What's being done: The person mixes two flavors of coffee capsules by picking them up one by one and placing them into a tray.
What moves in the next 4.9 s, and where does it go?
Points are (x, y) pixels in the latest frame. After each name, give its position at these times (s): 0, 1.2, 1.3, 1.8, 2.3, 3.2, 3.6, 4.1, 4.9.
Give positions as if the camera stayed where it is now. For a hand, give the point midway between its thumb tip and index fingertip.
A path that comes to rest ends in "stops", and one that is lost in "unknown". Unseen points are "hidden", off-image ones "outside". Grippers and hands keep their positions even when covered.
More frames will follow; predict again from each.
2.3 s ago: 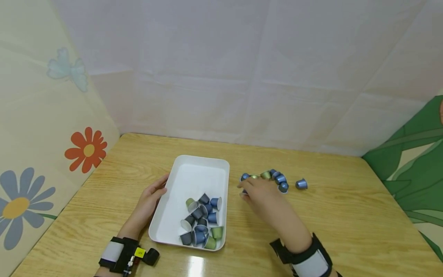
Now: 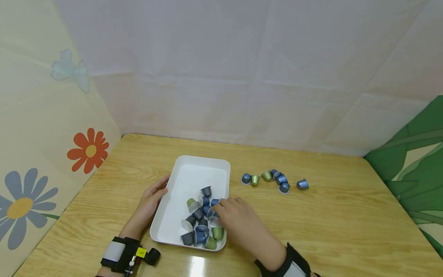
right hand: (224, 216) (254, 190) (257, 188) (272, 183) (283, 182) (288, 184) (287, 184) (286, 186) (290, 187)

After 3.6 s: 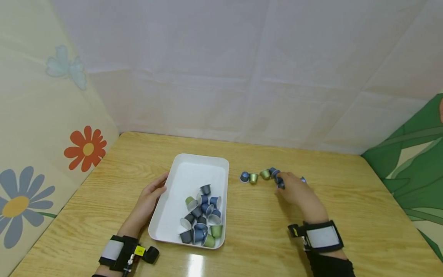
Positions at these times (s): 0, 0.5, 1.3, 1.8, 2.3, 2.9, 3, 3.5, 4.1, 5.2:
right hand: (286, 182) (284, 185) (288, 186) (292, 185) (292, 183) (273, 188) (269, 190) (244, 199) (217, 225) (215, 220)

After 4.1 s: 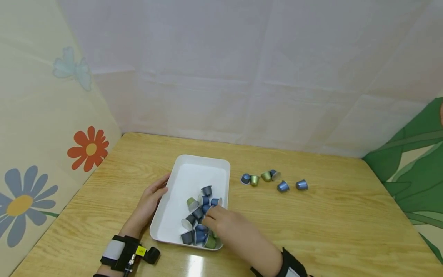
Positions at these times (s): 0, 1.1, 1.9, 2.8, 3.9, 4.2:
blue coffee capsule: (246, 178) (246, 178) (246, 178) (246, 178) (243, 174) (242, 170)
right hand: (218, 226) (216, 221) (247, 177) (250, 179) (249, 177) (249, 173)

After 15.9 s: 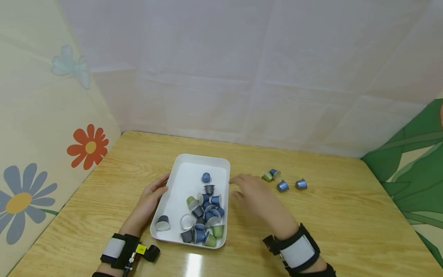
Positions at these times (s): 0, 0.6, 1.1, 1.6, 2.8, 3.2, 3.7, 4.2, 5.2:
blue coffee capsule: (282, 186) (282, 186) (282, 186) (283, 185) (284, 187) (282, 183) (268, 177) (254, 178) (227, 195)
right hand: (241, 189) (270, 179) (283, 180) (287, 183) (290, 185) (287, 181) (275, 177) (261, 178) (234, 194)

